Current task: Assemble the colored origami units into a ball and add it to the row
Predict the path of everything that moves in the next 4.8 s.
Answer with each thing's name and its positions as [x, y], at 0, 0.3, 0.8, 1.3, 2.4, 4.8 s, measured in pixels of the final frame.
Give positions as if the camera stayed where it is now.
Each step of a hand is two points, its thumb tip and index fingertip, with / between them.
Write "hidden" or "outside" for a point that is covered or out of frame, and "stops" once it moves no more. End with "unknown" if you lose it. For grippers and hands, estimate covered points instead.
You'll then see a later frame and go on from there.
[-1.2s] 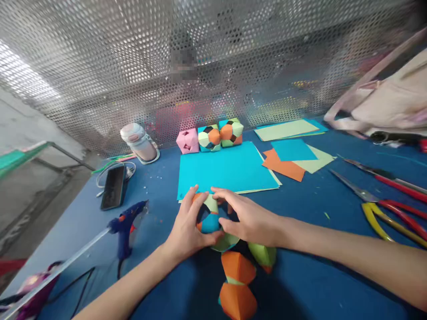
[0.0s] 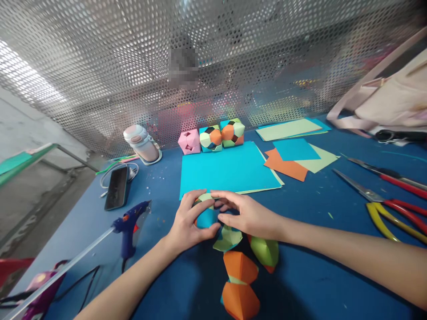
multicolored origami ring: [206, 213] [195, 206] [192, 208] [197, 214] [203, 212] [203, 213]
left hand: [217, 221]/[216, 203] [195, 199]/[196, 189] [176, 185]/[191, 189] [183, 193]/[197, 201] [179, 193]/[187, 192] outside
right hand: [218, 216]/[207, 195] [219, 205]/[211, 185] [214, 230]/[204, 186] [207, 235]/[197, 192] [211, 224]/[207, 185] [282, 274]/[259, 238]

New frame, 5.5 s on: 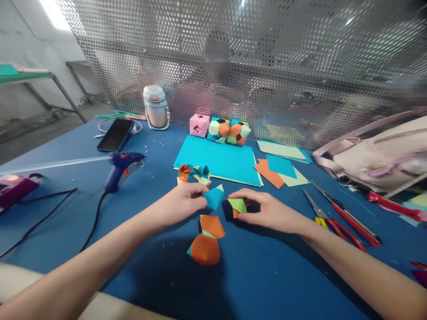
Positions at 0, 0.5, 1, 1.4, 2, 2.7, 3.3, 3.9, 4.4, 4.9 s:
blue origami unit with pale green tips: [213, 198] [218, 209] [217, 209] [218, 208] [219, 200] [218, 197] [217, 196] [215, 207] [217, 206] [219, 207]
green origami unit with orange tips: [237, 207] [236, 190] [235, 192] [238, 191] [237, 192] [236, 191] [235, 193] [232, 204] [234, 202] [235, 205]
orange origami unit with blue tips: [205, 250] [205, 250] [205, 250] [205, 250] [205, 250] [205, 250] [205, 250] [205, 250] [205, 250] [216, 258]
orange origami unit with pale green tips: [211, 227] [211, 227] [211, 227] [211, 227] [211, 227] [211, 227] [211, 227] [211, 227] [211, 227] [237, 225]
left hand: [208, 204]/[211, 210] [216, 206]/[219, 206] [219, 203]/[223, 207] [224, 220]/[227, 206] [220, 206]/[213, 189] [220, 200]/[213, 185] [220, 199]/[210, 178] [214, 210]/[210, 201] [208, 208]/[211, 207] [211, 201]/[217, 204]
right hand: [237, 216]/[227, 201] [234, 199]/[230, 183] [234, 201]/[228, 185] [237, 199]/[232, 183] [235, 200]/[230, 183] [237, 200]/[230, 179] [235, 205]/[231, 179] [236, 210]/[226, 197] [242, 234]/[226, 223] [224, 273]/[205, 269]

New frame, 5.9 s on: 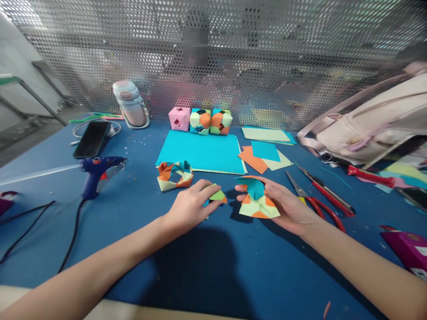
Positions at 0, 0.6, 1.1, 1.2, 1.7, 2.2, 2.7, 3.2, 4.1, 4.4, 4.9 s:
blue origami unit with pale green tips: [207, 203] [188, 214] [190, 222] [190, 225] [194, 225] [194, 227] [195, 222] [201, 223] [197, 213] [198, 212] [202, 215]
green origami unit with orange tips: [218, 196] [202, 191] [195, 195] [194, 196] [199, 197] [203, 198] [199, 201] [200, 200] [202, 199] [203, 199] [205, 197]
orange origami unit with blue tips: [251, 186] [234, 197] [224, 206] [225, 209] [224, 210] [219, 210] [213, 212] [213, 211] [214, 207] [215, 207] [218, 206]
orange origami unit with pale green tips: [259, 207] [247, 212] [241, 217] [243, 219] [240, 219] [238, 220] [228, 234] [228, 241] stops
left hand: [220, 200]/[221, 189] [193, 184]/[201, 187] [201, 196]/[201, 189] [200, 198]/[200, 188] [201, 206]/[206, 192] [200, 197]/[206, 195] [192, 192]/[203, 197] [197, 195]/[206, 199] [214, 207]/[212, 195] [212, 207]/[213, 194] [203, 226]/[213, 189]
right hand: [261, 185]/[244, 178] [232, 215]/[228, 186] [223, 222]/[218, 191] [225, 226]/[219, 193] [226, 227]/[219, 196] [219, 230]/[216, 190] [213, 236]/[209, 195] [211, 229]/[209, 195] [212, 220]/[209, 192] [216, 223]/[207, 191] [220, 217]/[211, 189]

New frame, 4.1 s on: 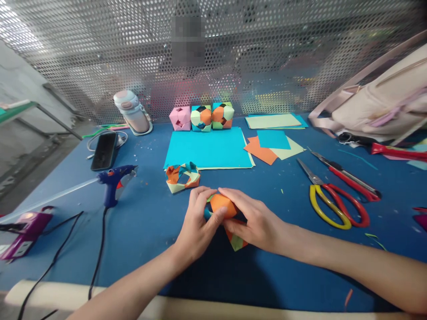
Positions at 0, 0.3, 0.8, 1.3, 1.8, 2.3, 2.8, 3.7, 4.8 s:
blue origami unit with pale green tips: [207, 213] [208, 212] [212, 215] [211, 215] [212, 216] [210, 211] [211, 215] [211, 214] [194, 216]
orange origami unit with blue tips: [223, 205] [224, 206] [227, 203] [227, 204] [225, 205] [222, 206] [222, 204] [225, 197] [198, 184]
left hand: [223, 206]/[220, 194] [221, 206]/[220, 193] [214, 224]/[220, 188] [221, 220]/[219, 190] [217, 218]/[217, 189] [215, 216]/[214, 187] [218, 219]/[219, 191] [224, 211]/[224, 189] [203, 188]/[197, 176]
right hand: [223, 218]/[216, 192] [227, 221]/[214, 191] [230, 215]/[218, 188] [228, 217]/[218, 188] [227, 217]/[217, 191] [229, 223]/[214, 189] [229, 211]/[215, 187] [231, 204]/[217, 185] unknown

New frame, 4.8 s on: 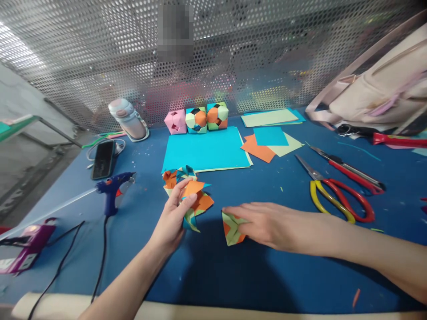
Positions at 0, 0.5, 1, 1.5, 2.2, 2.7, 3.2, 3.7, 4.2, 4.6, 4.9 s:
blue origami unit with pale green tips: [191, 220] [191, 230] [192, 233] [196, 236] [196, 234] [195, 232] [192, 229] [194, 230] [199, 233] [198, 230] [196, 230]
green origami unit with orange tips: [204, 204] [208, 207] [210, 213] [212, 217] hidden hidden [207, 207] [208, 208] [208, 209] [208, 210] [207, 213]
orange origami unit with blue tips: [193, 188] [197, 197] [201, 200] [205, 202] [203, 203] [202, 201] [197, 197] [196, 198] [200, 200] [201, 197] [201, 196]
orange origami unit with pale green tips: hidden [228, 206] [232, 217] [230, 217] [230, 214] [229, 221] [232, 197] [228, 199] [226, 203] [222, 204] [221, 208]
left hand: [198, 192]/[193, 179] [197, 204]/[194, 185] [198, 210]/[199, 188] [203, 213]/[204, 190] [205, 213]/[205, 190] [203, 209]/[202, 188] [194, 205]/[194, 185] [196, 209]/[193, 186] [203, 210]/[199, 189] [201, 205]/[198, 186] [203, 201]/[201, 185]

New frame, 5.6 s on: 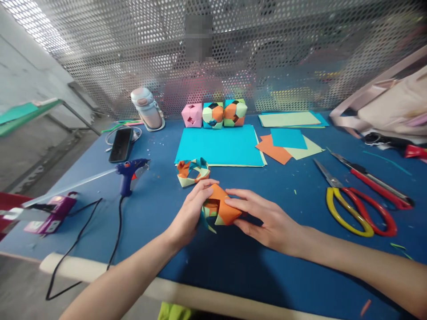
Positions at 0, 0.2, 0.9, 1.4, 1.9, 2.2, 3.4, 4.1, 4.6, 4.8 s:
blue origami unit with pale green tips: [206, 220] [206, 219] [211, 205] [215, 200] [218, 203] [218, 207] [221, 214] [221, 215] [223, 223] [226, 226]
orange origami unit with blue tips: [216, 193] [216, 193] [226, 207] [228, 198] [230, 196] [220, 183] [227, 195] [231, 199] [235, 205] [237, 209]
orange origami unit with pale green tips: [228, 212] [226, 213] [236, 194] [238, 195] [240, 197] [242, 199] [273, 240] [264, 217] [263, 228] [263, 234]
left hand: [213, 189]/[217, 185] [212, 190]/[217, 186] [217, 217]/[215, 176] [226, 214]/[219, 176] [224, 216]/[223, 180] [217, 220]/[225, 183] [227, 220]/[235, 196] [230, 225]/[238, 199] [233, 234]/[244, 207] [233, 236]/[247, 210]
right hand: [236, 221]/[220, 204] [234, 223]/[219, 205] [237, 194]/[228, 185] [239, 195]/[230, 185] [240, 197]/[229, 184] [243, 201]/[230, 182] [254, 203]/[245, 201] [266, 217]/[261, 216] [262, 212]/[260, 211] [260, 216]/[259, 214]

